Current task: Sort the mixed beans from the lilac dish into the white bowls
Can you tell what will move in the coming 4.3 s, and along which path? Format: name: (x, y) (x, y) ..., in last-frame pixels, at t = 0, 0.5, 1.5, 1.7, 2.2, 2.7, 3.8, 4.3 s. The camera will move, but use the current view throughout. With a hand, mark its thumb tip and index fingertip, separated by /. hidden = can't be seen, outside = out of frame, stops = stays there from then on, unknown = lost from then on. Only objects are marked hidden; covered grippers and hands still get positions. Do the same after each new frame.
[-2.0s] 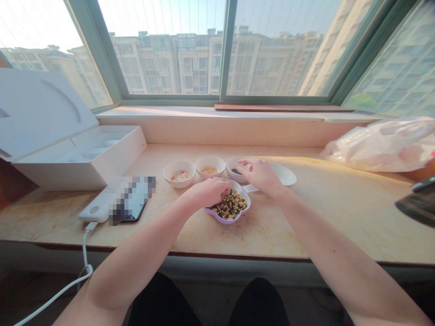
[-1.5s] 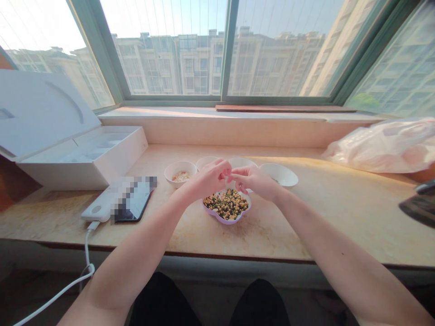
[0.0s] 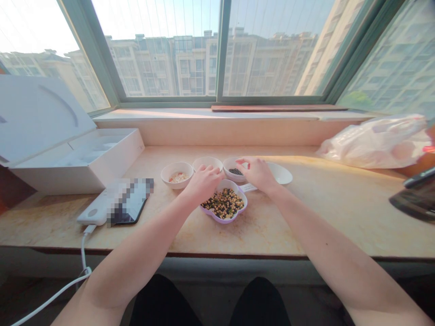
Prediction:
yellow bean: hidden hidden hidden hidden (215, 188) (225, 169) hidden hidden
left hand: (214, 182)/(219, 184) (213, 181)/(212, 186) (208, 167)/(211, 169) (210, 168)/(213, 171) (212, 170)/(217, 169) (225, 173)/(230, 173) (207, 163)/(206, 168) (208, 164)/(208, 168)
right hand: (237, 165)/(233, 164) (234, 167)/(232, 167) (217, 196)/(212, 200) (218, 196)/(212, 202) (217, 196)/(217, 195) (225, 170)/(230, 168) (222, 197)/(215, 202) (221, 200)/(217, 204)

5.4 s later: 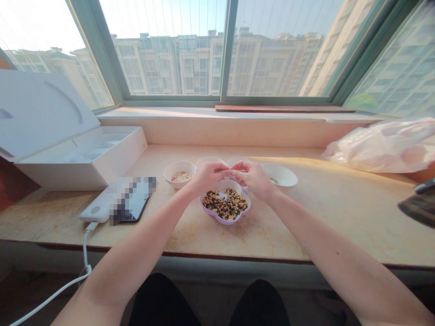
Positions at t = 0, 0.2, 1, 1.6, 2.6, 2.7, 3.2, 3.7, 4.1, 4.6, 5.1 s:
yellow bean: hidden hidden hidden (219, 186) (228, 167) (222, 163) hidden hidden hidden hidden hidden
left hand: (229, 172)/(232, 177) (224, 170)/(228, 173) (209, 163)/(209, 167) (216, 165)/(217, 171) (227, 167)/(228, 170) (221, 163)/(222, 168) (212, 164)/(210, 170) (214, 165)/(212, 168) (213, 165)/(212, 167) (213, 165)/(212, 169) (220, 181)/(224, 188)
right hand: (225, 171)/(230, 173) (228, 173)/(226, 174) (225, 192)/(221, 197) (225, 193)/(224, 194) (229, 171)/(231, 169) (226, 178)/(225, 178) (220, 200)/(213, 201) (220, 198)/(215, 201) (219, 197)/(217, 194) (229, 197)/(220, 194) (236, 170)/(231, 168)

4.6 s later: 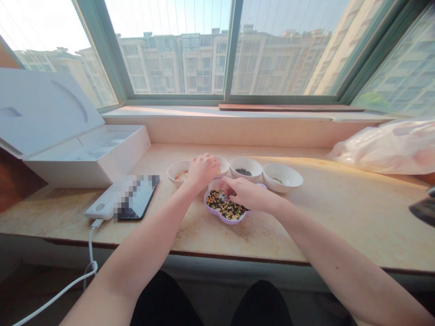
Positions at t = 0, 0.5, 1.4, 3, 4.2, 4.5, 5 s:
black bean: hidden hidden hidden hidden (237, 183) (240, 174) (234, 174)
left hand: (217, 164)/(215, 168) (223, 181)/(227, 187) (220, 191)/(223, 197) (226, 202)/(223, 210) (224, 187)/(237, 189) (223, 182)/(241, 177) (231, 177)/(242, 171)
right hand: (233, 197)/(223, 194) (240, 169)/(234, 167) (256, 162)/(246, 157) (252, 163)/(248, 161) (247, 166)/(244, 162) (246, 165)/(242, 162) (227, 180)/(232, 187)

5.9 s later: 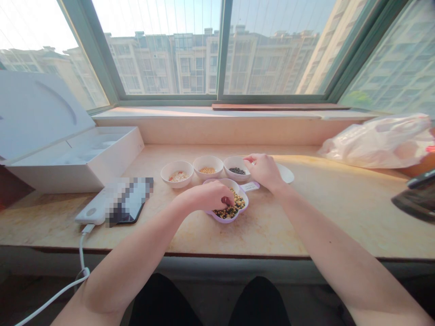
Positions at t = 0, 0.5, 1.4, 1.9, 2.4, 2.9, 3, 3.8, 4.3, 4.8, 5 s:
black bean: hidden (233, 197) (226, 176) (237, 161) hidden hidden hidden hidden hidden hidden hidden
black bean: hidden hidden hidden hidden hidden (230, 202) (230, 199) (226, 173) (225, 176) (238, 163) hidden
left hand: (223, 202)/(232, 212) (221, 199)/(233, 208) (224, 178)/(237, 168) (225, 198)/(229, 198) (226, 208)/(231, 212) (230, 205)/(230, 208) (231, 202)/(230, 206) (221, 176)/(233, 172) (223, 178)/(233, 179) (216, 198)/(222, 200) (213, 208)/(216, 210)
right hand: (246, 162)/(242, 162) (244, 163)/(241, 160) (222, 180)/(227, 188) (236, 164)/(234, 163) (243, 163)/(241, 162) (243, 163)/(241, 161) (244, 162)/(241, 161) (231, 166)/(229, 172) (222, 179)/(228, 188) (237, 164)/(234, 164) (244, 163)/(238, 161)

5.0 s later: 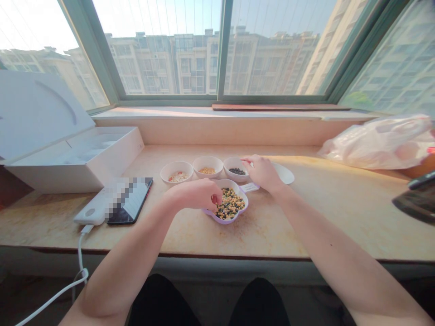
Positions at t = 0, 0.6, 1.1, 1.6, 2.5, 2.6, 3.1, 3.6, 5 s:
left hand: (213, 208)/(216, 211) (211, 205)/(222, 207) (208, 171)/(215, 171) (182, 169)/(188, 170) (181, 172)/(182, 172) (182, 172)/(182, 172) (186, 168)/(187, 167) (216, 177)/(218, 182) (230, 205)/(233, 209)
right hand: (244, 163)/(238, 162) (241, 164)/(239, 160) (230, 171)/(225, 169) (214, 214)/(203, 199) (223, 205)/(216, 208) (224, 204)/(216, 207) (223, 196)/(213, 199) (235, 164)/(232, 158) (237, 166)/(235, 162)

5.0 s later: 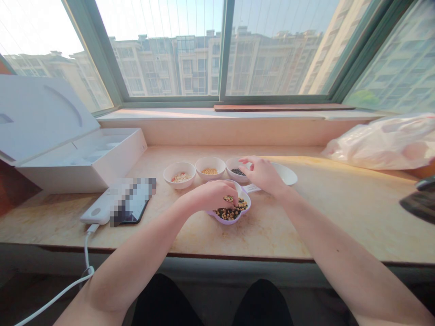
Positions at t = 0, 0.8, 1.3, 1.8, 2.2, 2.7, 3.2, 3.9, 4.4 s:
green mung bean: (236, 203) (230, 177) (256, 164) hidden hidden hidden hidden hidden hidden
left hand: (232, 206)/(235, 210) (231, 179)/(224, 184) (229, 203)/(230, 207) (228, 206)/(233, 214) (230, 207)/(236, 211) (210, 165)/(215, 167) (210, 167)/(213, 166) (212, 168)/(216, 167) (214, 169)/(218, 169)
right hand: (239, 167)/(237, 162) (225, 180)/(230, 186) (255, 165)/(260, 171) (268, 168)/(270, 173) (264, 164)/(266, 167) (233, 193)/(232, 194) (233, 208)/(229, 211) (234, 205)/(228, 214) (231, 203)/(229, 209)

